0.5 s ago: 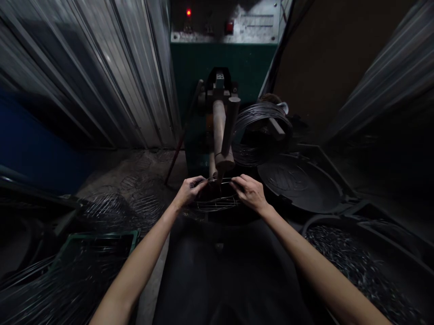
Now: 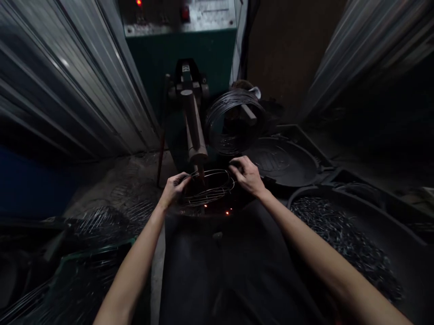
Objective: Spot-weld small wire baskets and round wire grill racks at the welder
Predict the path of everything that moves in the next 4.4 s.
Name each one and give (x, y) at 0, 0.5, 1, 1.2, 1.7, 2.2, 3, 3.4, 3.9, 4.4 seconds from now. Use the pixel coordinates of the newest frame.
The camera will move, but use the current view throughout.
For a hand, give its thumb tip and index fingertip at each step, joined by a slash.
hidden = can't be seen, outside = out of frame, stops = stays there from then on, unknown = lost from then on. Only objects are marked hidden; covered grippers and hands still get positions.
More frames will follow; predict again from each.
small wire basket: (208, 187) (199, 190) (200, 188) (201, 190) (199, 186) (205, 191) (200, 189) (198, 187) (203, 189) (200, 190)
left hand: (192, 179)/(192, 182) (183, 193)/(182, 178) (193, 180)/(196, 180) (192, 181)/(196, 180) (194, 175)/(195, 176) (194, 176)/(194, 176) (198, 185)/(199, 181) (198, 182)/(199, 177) (200, 181)/(196, 179) (189, 192)/(187, 181)
right hand: (226, 170)/(224, 167) (212, 190)/(216, 185) (206, 186)/(207, 185) (207, 184)/(206, 184) (207, 177)/(207, 175) (225, 174)/(225, 174) (207, 184)/(204, 182) (207, 178)/(205, 177) (223, 173)/(222, 171) (213, 185)/(215, 180)

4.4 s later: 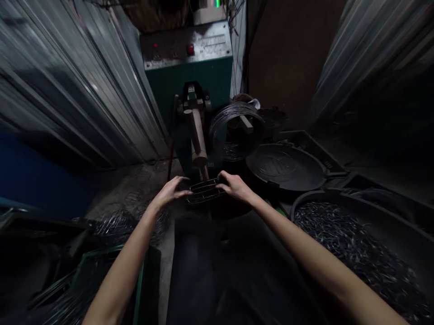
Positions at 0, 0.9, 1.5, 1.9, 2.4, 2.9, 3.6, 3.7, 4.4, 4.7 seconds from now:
left hand: (194, 191)/(192, 182) (203, 189)/(201, 185) (202, 187)/(200, 183) (202, 186)/(199, 183) (196, 191)/(193, 187) (200, 186)/(202, 180) (201, 186)/(201, 181) (201, 186)/(201, 180) (202, 186)/(200, 181) (197, 189)/(196, 178)
right hand: (216, 186)/(218, 182) (212, 183)/(211, 183) (212, 180)/(212, 181) (214, 179)/(214, 177) (225, 180)/(226, 177) (210, 186)/(209, 183) (211, 179)/(211, 180) (211, 178)/(211, 179) (232, 178)/(230, 177) (219, 182)/(218, 182)

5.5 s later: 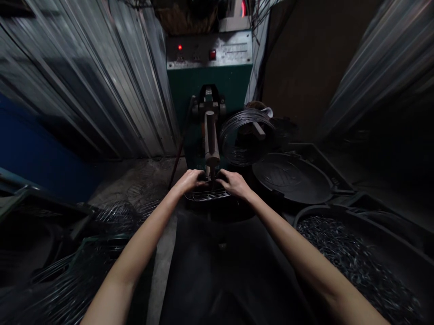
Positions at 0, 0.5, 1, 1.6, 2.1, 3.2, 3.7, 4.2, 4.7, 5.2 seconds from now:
small wire basket: (208, 190) (215, 190) (212, 191) (208, 190) (214, 189) (209, 193) (211, 194) (216, 190) stops
right hand: (217, 180)/(218, 179) (238, 182)/(238, 181) (220, 186)/(218, 186) (218, 179)/(218, 179) (235, 177)/(234, 175) (219, 182)/(217, 181) (222, 176)/(219, 175) (241, 180)/(232, 180) (233, 181)/(227, 184) (234, 185)/(229, 188)

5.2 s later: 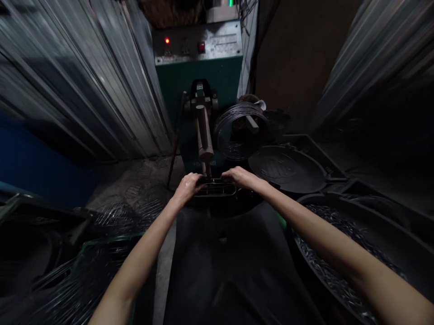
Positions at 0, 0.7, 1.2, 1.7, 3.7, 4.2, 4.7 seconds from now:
small wire basket: (214, 188) (209, 188) (208, 186) (210, 188) (86, 299) outside (101, 205)
left hand: (205, 185)/(205, 178) (201, 180)/(203, 178) (201, 176)/(199, 170) (202, 176)/(199, 168) outside/(31, 306) outside (37, 220)/(56, 203)
right hand: (230, 179)/(225, 183) (229, 178)/(221, 181) (226, 172)/(219, 174) (223, 172)/(219, 175) unknown

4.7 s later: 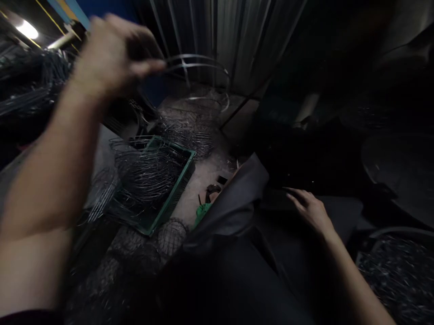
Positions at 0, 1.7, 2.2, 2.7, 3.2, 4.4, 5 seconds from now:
round wire grill rack: hidden hidden (414, 158) outside outside (274, 158) (277, 155)
right hand: (286, 195)/(282, 189) (249, 168)/(253, 156) (409, 171)/(421, 163) unknown

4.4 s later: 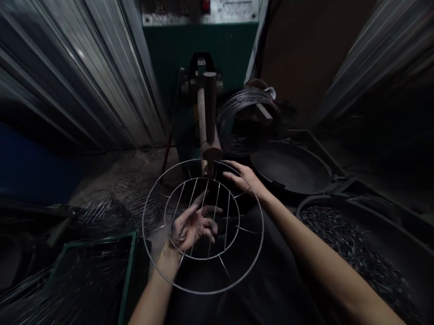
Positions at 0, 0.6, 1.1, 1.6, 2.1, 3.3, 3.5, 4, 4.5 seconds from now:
round wire grill rack: (203, 221) (202, 217) (198, 214) (191, 214) (187, 209) (182, 199) (182, 195) (183, 194) (182, 204)
left hand: (198, 203)/(205, 188) (199, 203)/(205, 186) (198, 201)/(203, 183) (193, 206)/(190, 185) (188, 202)/(187, 181) (190, 192)/(181, 175) (189, 189)/(181, 172) (185, 187)/(189, 188) (188, 194)/(187, 198)
right hand: (226, 171)/(223, 163) (213, 166)/(213, 165) (215, 165)/(213, 161) (220, 173)/(219, 171) (217, 169)/(222, 172) (220, 169)/(215, 164) (219, 166)/(213, 162) (235, 199)/(230, 183) (220, 172)/(224, 173)

